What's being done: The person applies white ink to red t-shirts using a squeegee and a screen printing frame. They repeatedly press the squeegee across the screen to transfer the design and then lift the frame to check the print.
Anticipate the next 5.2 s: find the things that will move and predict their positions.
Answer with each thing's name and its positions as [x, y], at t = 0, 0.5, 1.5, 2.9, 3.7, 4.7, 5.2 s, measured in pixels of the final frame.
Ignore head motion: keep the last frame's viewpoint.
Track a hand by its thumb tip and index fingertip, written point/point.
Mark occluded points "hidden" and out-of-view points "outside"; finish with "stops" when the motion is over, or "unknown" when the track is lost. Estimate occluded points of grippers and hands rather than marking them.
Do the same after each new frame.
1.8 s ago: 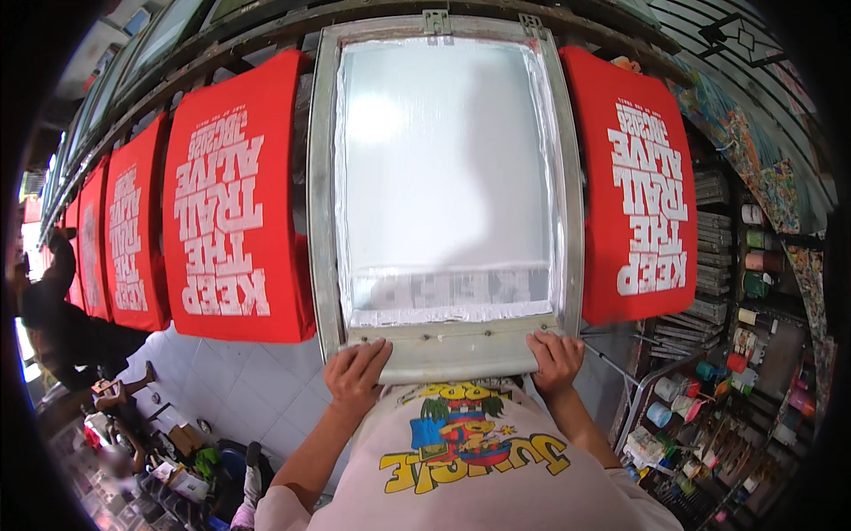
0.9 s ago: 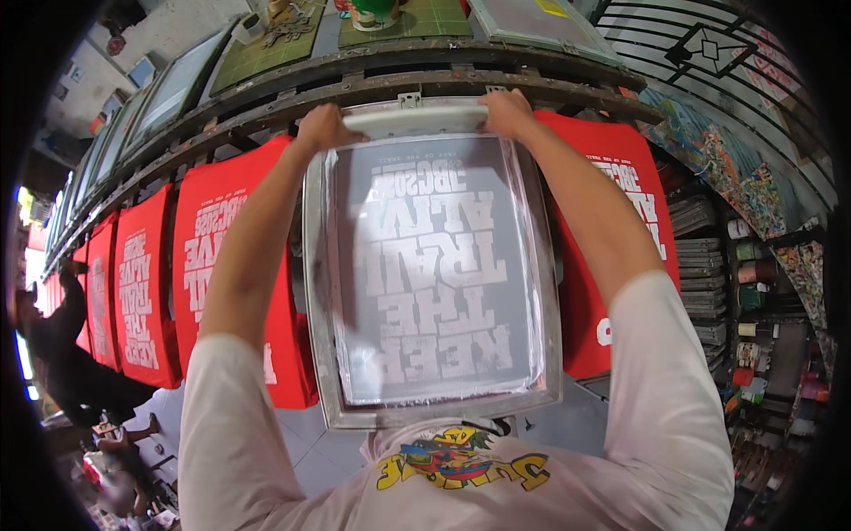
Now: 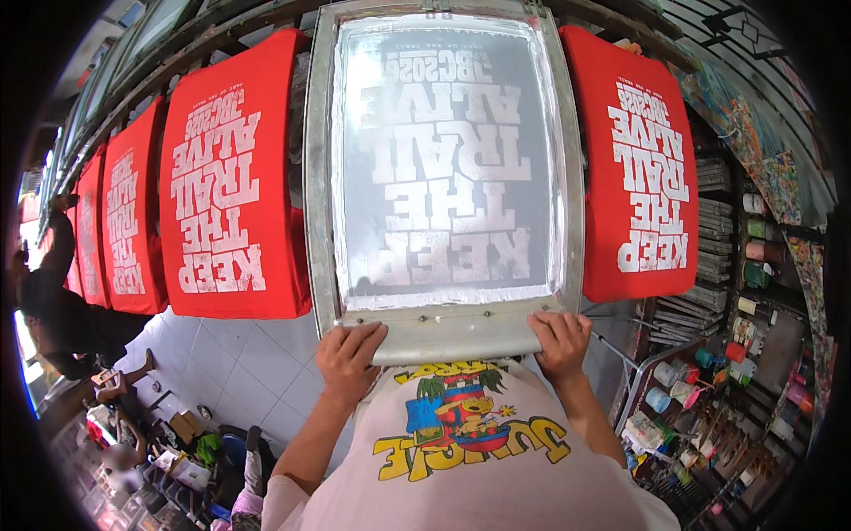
metal screen printing frame: [445, 157] [445, 157] [445, 157] [447, 150] [444, 153] [263, 338] [251, 316]
wide aluminium squeegee: [455, 335] [450, 251] [445, 253] [448, 320] [445, 335] [383, 461] [346, 446]
left hand: [379, 354]/[383, 328] [367, 270]/[375, 243] [349, 267]/[352, 240] [309, 304]/[325, 315] [293, 275]/[315, 302] [267, 494]/[269, 474] [241, 465]/[246, 446]
right hand: [538, 330]/[535, 318] [542, 254]/[533, 238] [551, 259]/[540, 236] [581, 283]/[581, 280] [585, 243]/[574, 245] [393, 375]/[406, 338] [359, 360]/[377, 327]

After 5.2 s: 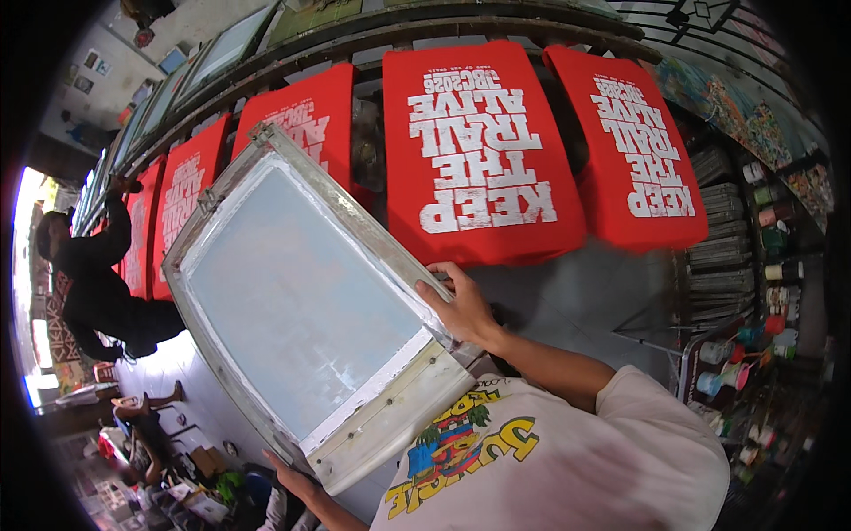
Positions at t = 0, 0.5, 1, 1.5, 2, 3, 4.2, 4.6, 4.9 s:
metal screen printing frame: [303, 295] [289, 240] [300, 194] [298, 182] [309, 181] [477, 145] stops
wide aluminium squeegee: [392, 418] [315, 383] [289, 318] [269, 298] [269, 304] [496, 262] [495, 259] [492, 236] [491, 188]
left hand: [264, 451]/[274, 437] [212, 363]/[235, 362] [205, 283]/[225, 291] [201, 258]/[205, 283] [199, 252]/[210, 273] [369, 224]/[382, 246] [375, 215]/[372, 211] [420, 256]/[427, 228] [410, 201]/[420, 180]
right hand: [416, 286]/[431, 272] [391, 280]/[413, 277] [377, 235]/[402, 234] [374, 223]/[390, 230] [393, 240]/[407, 247] [606, 180]/[602, 198] [560, 276]/[556, 255] [563, 231]/[559, 224] [568, 184]/[559, 178]

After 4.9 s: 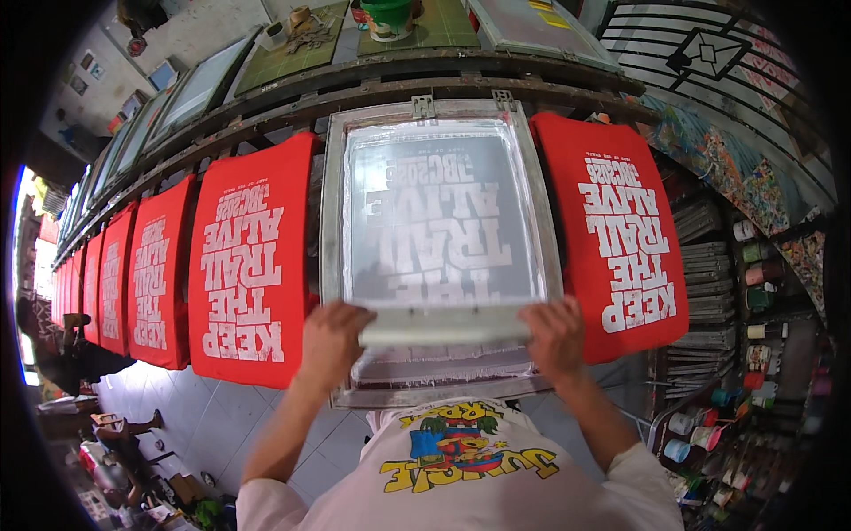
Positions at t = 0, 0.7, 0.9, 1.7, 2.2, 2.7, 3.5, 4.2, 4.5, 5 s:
wide aluminium squeegee: [445, 325] [423, 119] [415, 127] [422, 271] [443, 138] [436, 116] [492, 286] [429, 135] [425, 126] [425, 133]
left hand: [360, 332]/[370, 313] [377, 136]/[365, 122] [374, 164]/[357, 145] [474, 351]/[436, 349] [390, 174]/[377, 167] [384, 130]/[380, 114] [473, 218]/[484, 215] [374, 151]/[368, 138] [370, 136]/[371, 123] [378, 151]/[366, 138]
right hand: [533, 316]/[523, 311] [489, 107]/[476, 103] [475, 117]/[472, 107] [412, 194]/[408, 203] [496, 122]/[492, 111] [493, 123]/[493, 110] [495, 355]/[512, 351] [496, 136]/[491, 127] [492, 124]/[482, 116] [489, 138]/[489, 126]

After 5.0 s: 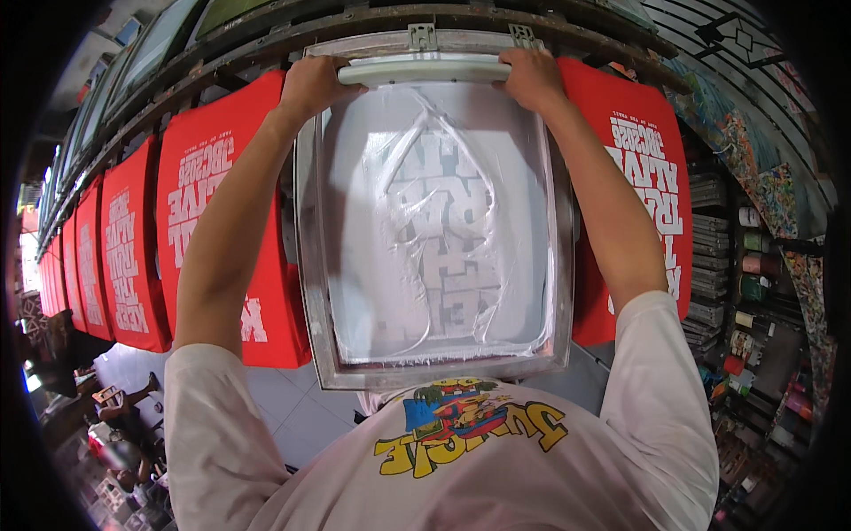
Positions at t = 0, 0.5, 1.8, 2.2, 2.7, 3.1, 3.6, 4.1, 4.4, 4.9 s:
wide aluminium squeegee: [424, 70] [447, 319] [447, 328] [445, 382] [446, 320] [450, 382] [442, 285] [429, 69] [436, 132] [449, 383]
left hand: [366, 91]/[350, 75] [365, 326]/[370, 308] [371, 343]/[362, 327] [372, 393]/[377, 377] [363, 333]/[363, 312] [378, 399]/[381, 381] [364, 305]/[368, 285] [366, 91]/[346, 77] [361, 157]/[339, 133] [377, 400]/[378, 382]
right hand: [502, 80]/[503, 67] [542, 306]/[533, 303] [545, 326]/[537, 318] [527, 376]/[522, 364] [544, 312]/[533, 303] [531, 378]/[526, 365] [530, 288]/[525, 276] [510, 81]/[508, 63] [538, 149]/[536, 117] [533, 376]/[527, 365]

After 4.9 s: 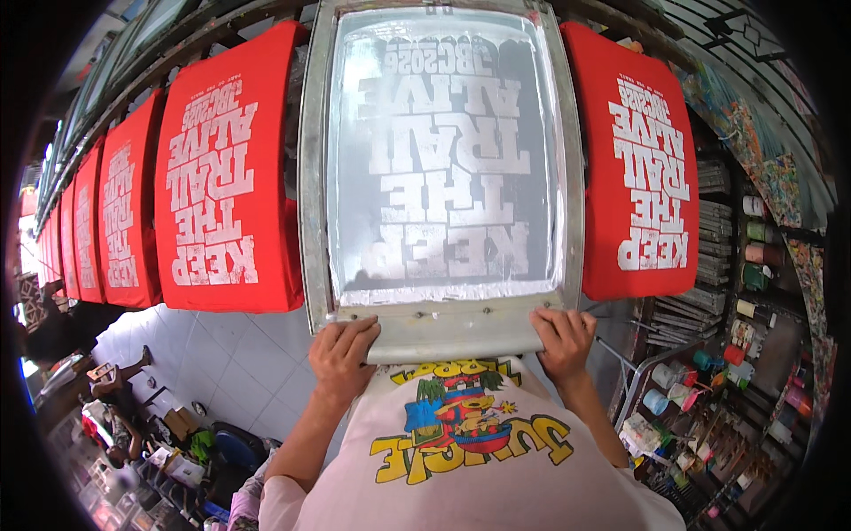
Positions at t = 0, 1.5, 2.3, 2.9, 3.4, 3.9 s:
metal screen printing frame: [443, 154] [443, 154] [443, 154] [443, 152] [442, 145] [404, 156]
wide aluminium squeegee: [452, 332] [446, 236] [445, 330] [445, 323] [447, 323] [414, 372]
left hand: [372, 351]/[374, 328] [340, 250]/[346, 224] [371, 349]/[348, 322] [293, 286]/[312, 308] [285, 232]/[306, 267] [242, 295]/[270, 317]
right hand: [542, 329]/[536, 316] [558, 249]/[544, 228] [529, 348]/[538, 320] [575, 269]/[573, 284] [611, 226]/[582, 235] [582, 264]/[562, 278]

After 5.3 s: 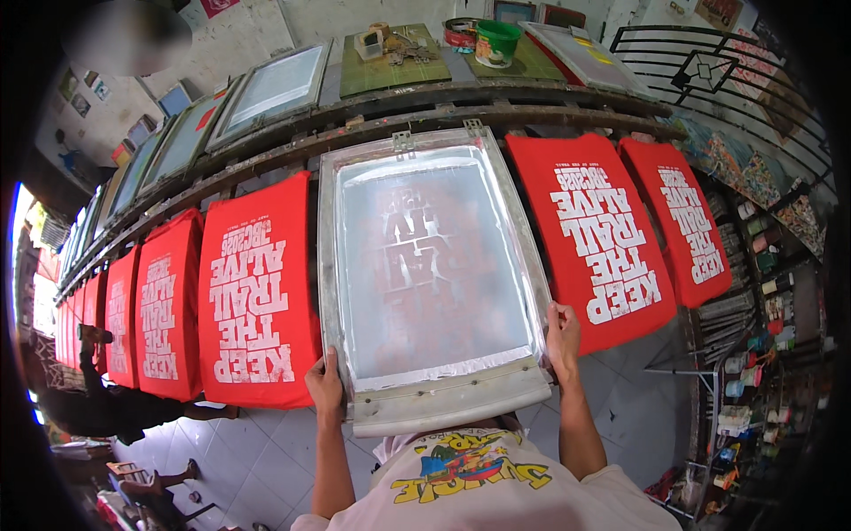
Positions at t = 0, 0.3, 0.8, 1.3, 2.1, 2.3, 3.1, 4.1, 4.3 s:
wide aluminium squeegee: [451, 401] [448, 401] [448, 401] [444, 402] [431, 402] [433, 402] [429, 401] stops
left hand: [329, 348]/[340, 365] [333, 350]/[339, 359] [324, 265]/[312, 266] [318, 252]/[318, 281] [312, 247]/[306, 276] stops
right hand: [550, 304]/[549, 307] [537, 308]/[543, 309] [518, 224]/[526, 222] [522, 225]/[518, 239] [520, 223]/[515, 237] stops

